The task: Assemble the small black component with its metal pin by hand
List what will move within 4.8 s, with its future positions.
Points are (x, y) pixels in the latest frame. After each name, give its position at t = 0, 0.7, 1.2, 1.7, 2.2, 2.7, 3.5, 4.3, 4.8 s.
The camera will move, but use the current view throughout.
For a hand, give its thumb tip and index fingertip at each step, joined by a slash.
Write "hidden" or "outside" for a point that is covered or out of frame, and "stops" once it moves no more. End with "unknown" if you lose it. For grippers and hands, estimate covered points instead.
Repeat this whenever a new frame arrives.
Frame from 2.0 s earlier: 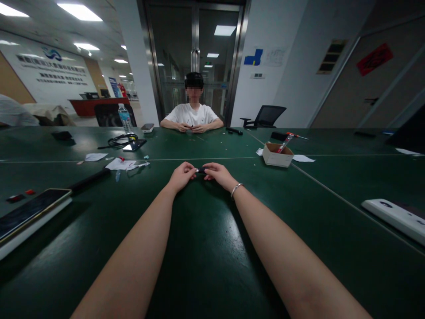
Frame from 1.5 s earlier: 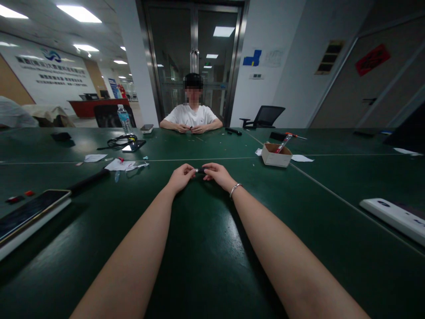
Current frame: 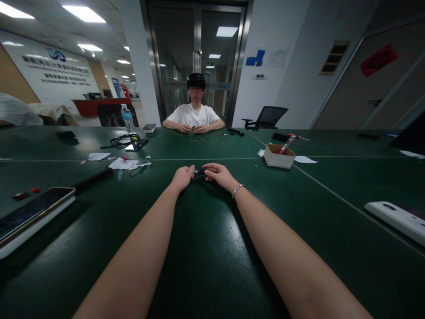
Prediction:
left hand: (194, 165)/(193, 178) (196, 169)/(196, 171) (197, 169)/(199, 169) stops

